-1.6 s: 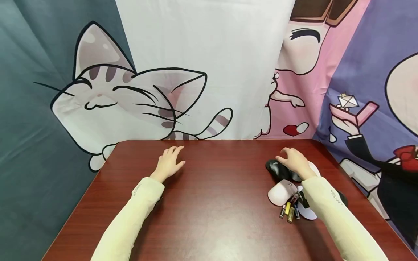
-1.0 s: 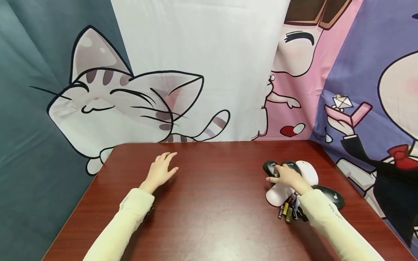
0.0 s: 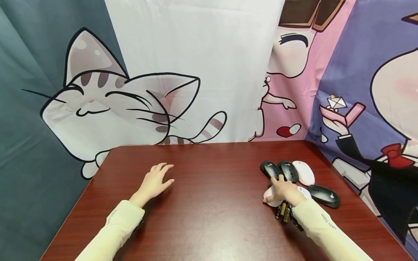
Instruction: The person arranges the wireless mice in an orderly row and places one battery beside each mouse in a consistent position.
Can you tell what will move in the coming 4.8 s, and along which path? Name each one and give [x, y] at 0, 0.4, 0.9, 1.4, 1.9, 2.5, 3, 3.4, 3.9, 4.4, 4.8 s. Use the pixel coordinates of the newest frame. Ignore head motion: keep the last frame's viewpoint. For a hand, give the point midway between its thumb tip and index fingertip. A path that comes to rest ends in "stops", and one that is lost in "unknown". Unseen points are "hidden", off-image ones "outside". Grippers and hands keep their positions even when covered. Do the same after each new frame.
pale pink wireless mouse: [276, 195] [275, 195] [275, 195] [270, 195] [263, 198] [264, 197] [256, 192] [232, 177] [195, 166] [182, 167] [177, 175]
left hand: [172, 173] [168, 176] [168, 179] [169, 180] [170, 180] [170, 180] [165, 182] [162, 181] [159, 183] stops
right hand: [269, 193] [269, 195] [269, 196] [265, 198] [260, 205] [258, 190] [250, 184] [224, 170] [186, 159] [175, 162] [171, 169]

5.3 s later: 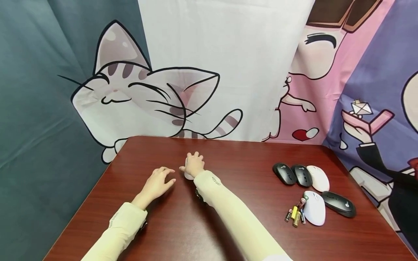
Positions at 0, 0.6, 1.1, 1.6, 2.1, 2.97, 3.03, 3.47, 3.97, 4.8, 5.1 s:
left hand: [173, 177] [175, 176] [183, 167] [193, 161] [193, 161] [195, 165] stops
right hand: [183, 164] [182, 168] [191, 161] [216, 156] [248, 157] [292, 163] [295, 165] [309, 188] [308, 194] [311, 198] [308, 198]

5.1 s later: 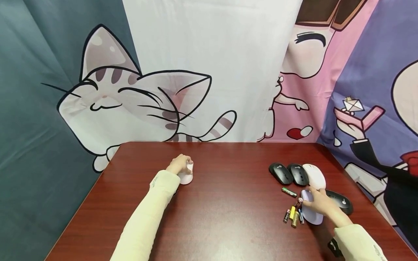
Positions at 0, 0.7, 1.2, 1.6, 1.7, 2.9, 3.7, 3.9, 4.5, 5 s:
lavender wireless mouse: [312, 207] [313, 206] [311, 202] [305, 196] [302, 194] [260, 159] [232, 152] [230, 154] [222, 165] [218, 170]
pink battery: [299, 202] [299, 202] [299, 202] [290, 201] [284, 202] stops
right hand: [305, 197] [305, 194] [304, 191] [298, 186] [295, 184] [253, 150] [226, 145] [224, 147] [218, 157] [215, 164]

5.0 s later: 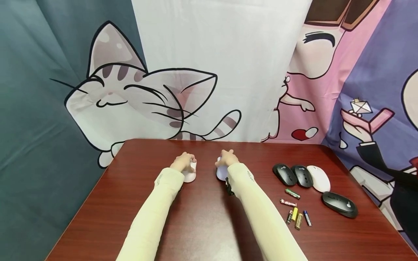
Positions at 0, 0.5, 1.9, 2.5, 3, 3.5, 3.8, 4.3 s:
left hand: [194, 169] [194, 169] [194, 169] [195, 168] [194, 169] [210, 165] [219, 163] [229, 170]
right hand: [218, 163] [217, 165] [224, 159] [247, 167] [286, 177] [316, 193] [327, 200] [332, 204]

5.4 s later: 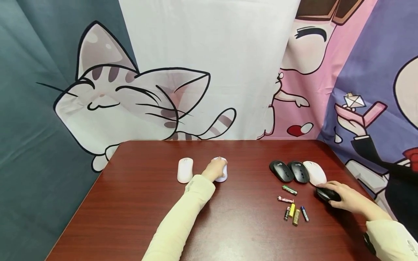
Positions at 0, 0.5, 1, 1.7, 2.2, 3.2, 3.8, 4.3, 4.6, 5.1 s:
black wireless mouse: [331, 196] [318, 183] [292, 171] [262, 164] [250, 168] [246, 169] stops
left hand: [225, 170] [225, 171] [225, 172] [225, 171] [225, 171] [224, 171] [224, 171] [225, 169] [226, 171] [214, 175]
right hand: [325, 197] [309, 178] [286, 163] [257, 158] [245, 162] [242, 163] [242, 163] [247, 151] [255, 147] [272, 148]

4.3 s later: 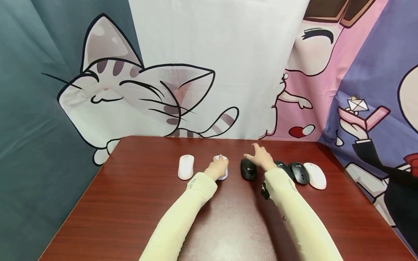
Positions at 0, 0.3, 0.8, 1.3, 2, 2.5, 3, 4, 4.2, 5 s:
flat white wireless mouse: [315, 175] [315, 175] [315, 175] [315, 175] [318, 177] [317, 177] [318, 177] hidden hidden [289, 159]
left hand: [226, 167] [227, 169] [215, 173] [193, 163] [186, 167] stops
right hand: [249, 150] [257, 147] [275, 149] [307, 161] [313, 174] stops

